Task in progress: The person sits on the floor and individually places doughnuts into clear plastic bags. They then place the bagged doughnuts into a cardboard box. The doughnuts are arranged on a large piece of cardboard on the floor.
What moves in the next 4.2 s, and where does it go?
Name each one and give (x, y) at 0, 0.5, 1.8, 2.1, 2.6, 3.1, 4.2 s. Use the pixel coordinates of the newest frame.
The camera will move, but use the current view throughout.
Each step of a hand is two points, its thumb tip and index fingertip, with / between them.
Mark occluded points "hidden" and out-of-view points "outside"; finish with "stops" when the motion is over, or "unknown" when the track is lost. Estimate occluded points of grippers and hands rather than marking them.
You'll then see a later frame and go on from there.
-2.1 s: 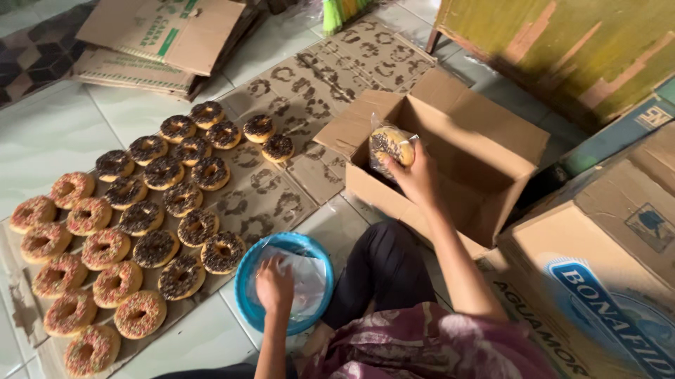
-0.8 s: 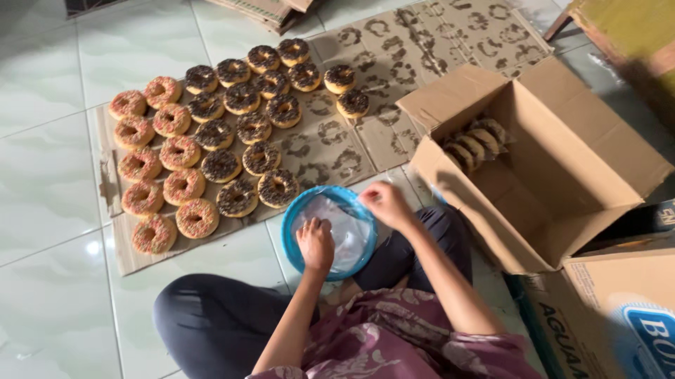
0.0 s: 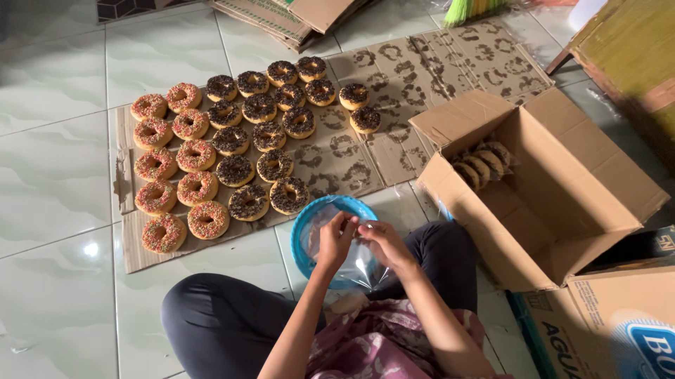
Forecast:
chocolate sprinkle doughnut: (321, 92) (321, 92) (321, 92) (321, 92) (321, 92) (325, 86) (349, 195)
clear plastic bag: (356, 256) (348, 237) (354, 240) (354, 242) (302, 210) (300, 202) (329, 194)
left hand: (355, 218)/(353, 224) (360, 220)/(363, 219) (330, 212)/(339, 205) (335, 217)/(343, 206) (281, 193)/(289, 192) (279, 188)/(291, 187) (300, 181)/(295, 169)
right hand: (365, 229)/(359, 230) (388, 217)/(358, 224) (348, 252)/(341, 228) (337, 250)/(338, 215) (363, 162)/(362, 155) (323, 107)/(344, 87) (359, 212)/(391, 180)

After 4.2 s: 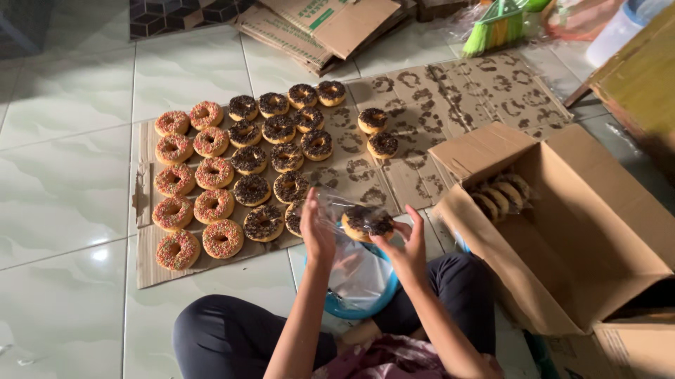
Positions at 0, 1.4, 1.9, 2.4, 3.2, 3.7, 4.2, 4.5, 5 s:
chocolate sprinkle doughnut: (366, 223) (363, 232) (354, 234) (344, 239) (365, 259) (380, 273) (379, 259) (412, 263) (431, 265)
clear plastic bag: (343, 218) (363, 236) (354, 241) (345, 246) (363, 254) (378, 266) (378, 254) (409, 257) (426, 260)
left hand: (315, 204)/(309, 191) (365, 243)/(350, 227) (316, 225)/(355, 214) (307, 226)/(338, 221) (337, 240)/(349, 240) (352, 239)/(355, 241) (351, 241)/(350, 242) (348, 234)/(347, 231) (371, 238)/(381, 229)
right hand: (373, 238)/(406, 207) (390, 244)/(390, 243) (361, 282)/(361, 270) (356, 304)/(362, 304) (381, 248)/(383, 247) (404, 249)/(398, 248) (409, 245)/(402, 239) (427, 232)/(420, 232) (444, 230)/(444, 221)

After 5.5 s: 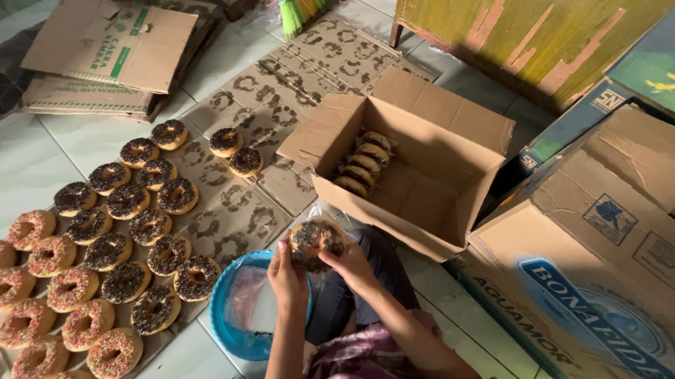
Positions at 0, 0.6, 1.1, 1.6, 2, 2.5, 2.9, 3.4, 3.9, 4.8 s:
chocolate sprinkle doughnut: (316, 243) (346, 181) (353, 176) (349, 193) stops
clear plastic bag: hidden hidden hidden (263, 296) (251, 307) (282, 303) (298, 286) (252, 324) (273, 299) (245, 347)
left hand: (278, 245)/(287, 233) (280, 313)/(254, 301) (269, 305)/(255, 293) (257, 306)/(256, 305) (214, 312)/(186, 298) (254, 283)/(251, 281) (253, 276)/(263, 281) (282, 289)/(285, 274) (224, 309)/(252, 284) (193, 332)/(224, 293)
right hand: (327, 247)/(326, 234) (348, 193)/(353, 183) (351, 184)/(356, 180) (271, 289)/(267, 272) (277, 273)/(278, 269) (286, 277)/(279, 275) (295, 253)/(282, 284) (270, 308)/(232, 336) (246, 357)/(229, 287) (261, 301)/(263, 314)

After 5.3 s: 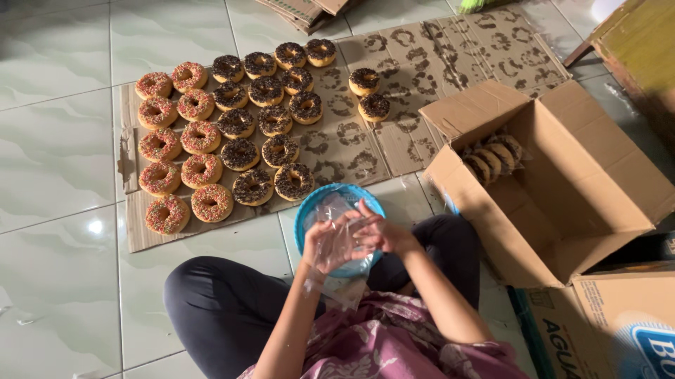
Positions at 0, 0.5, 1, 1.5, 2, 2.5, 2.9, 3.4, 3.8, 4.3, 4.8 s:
chocolate sprinkle doughnut: (306, 107) (306, 107) (306, 107) (306, 107) (306, 107) (306, 107) (306, 107) (306, 107) (306, 107) (306, 107) (326, 118)
clear plastic bag: (340, 251) (316, 229) (328, 232) (342, 234) (346, 236) (341, 233) (342, 233) (335, 231) (300, 193) (278, 167) (287, 170)
left hand: (329, 220)/(359, 216) (282, 206)/(305, 202) (313, 214)/(329, 214) (332, 220)/(338, 215) (332, 217)/(340, 216) (329, 214)/(334, 215) (327, 214)/(335, 215) (316, 212)/(329, 210) (274, 176)/(288, 175) (254, 154)/(271, 154) (258, 162)/(275, 163)
right hand: (367, 199)/(359, 226) (391, 180)/(402, 160) (349, 190)/(350, 185) (379, 178)/(383, 162) (345, 185)/(348, 183) (370, 216)/(368, 209) (401, 189)/(404, 179) (400, 211)/(398, 209) (391, 180)/(395, 167) (311, 131)/(334, 100) (326, 125)/(351, 103)

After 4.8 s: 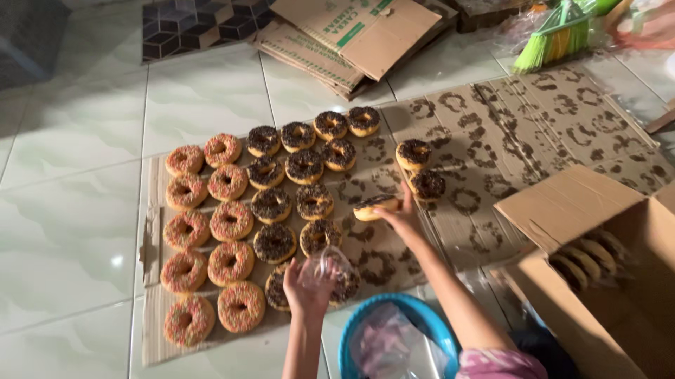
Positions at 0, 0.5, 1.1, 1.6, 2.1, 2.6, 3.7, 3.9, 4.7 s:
chocolate sprinkle doughnut: (376, 207) (424, 329) outside (423, 348) (412, 347) (407, 366) outside outside outside
clear plastic bag: (327, 270) (354, 306) (430, 370) (431, 371) (413, 350) outside outside outside outside
left hand: (293, 263)/(312, 257) (335, 299)/(327, 268) (398, 351)/(407, 323) (419, 349)/(424, 337) (427, 358)/(413, 328) (357, 341)/(402, 315) (355, 333)/(397, 326) (382, 331)/(393, 330) (402, 350)/(398, 349)
right hand: (374, 213)/(402, 183) (439, 338)/(455, 280) outside/(492, 354) outside/(502, 362) (452, 354)/(449, 356) outside outside (456, 372)/(459, 370) (488, 362)/(475, 342)

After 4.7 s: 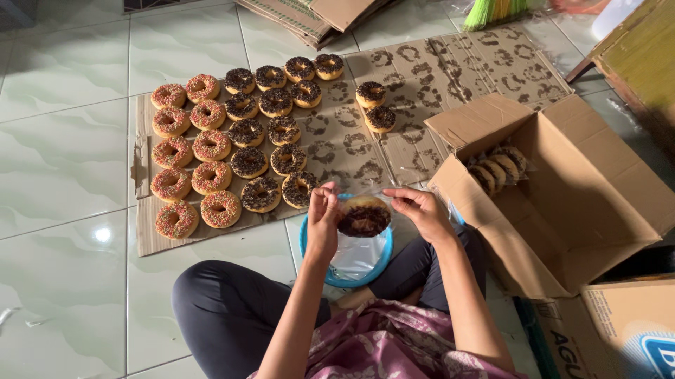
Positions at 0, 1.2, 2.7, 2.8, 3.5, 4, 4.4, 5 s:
chocolate sprinkle doughnut: (364, 217) (387, 208) (532, 181) (530, 181) (528, 196) stops
clear plastic bag: (364, 213) (385, 207) (529, 176) (529, 177) (531, 198) stops
clear plastic bag: hidden hidden hidden hidden (348, 236) (364, 227) (354, 231) (350, 242)
left hand: (334, 195)/(332, 197) (350, 187)/(365, 182) (342, 231)/(338, 229) (342, 230)/(338, 229) (343, 221)/(340, 210) (359, 209)/(359, 208) (338, 210)/(342, 216) (336, 212)/(350, 213)
right hand: (392, 203)/(386, 193) (459, 184)/(455, 176) (534, 169)/(535, 168) (533, 170)/(533, 167) (461, 200)/(468, 203) (387, 216)/(389, 194) (389, 200)/(383, 211) (375, 202)/(370, 218)

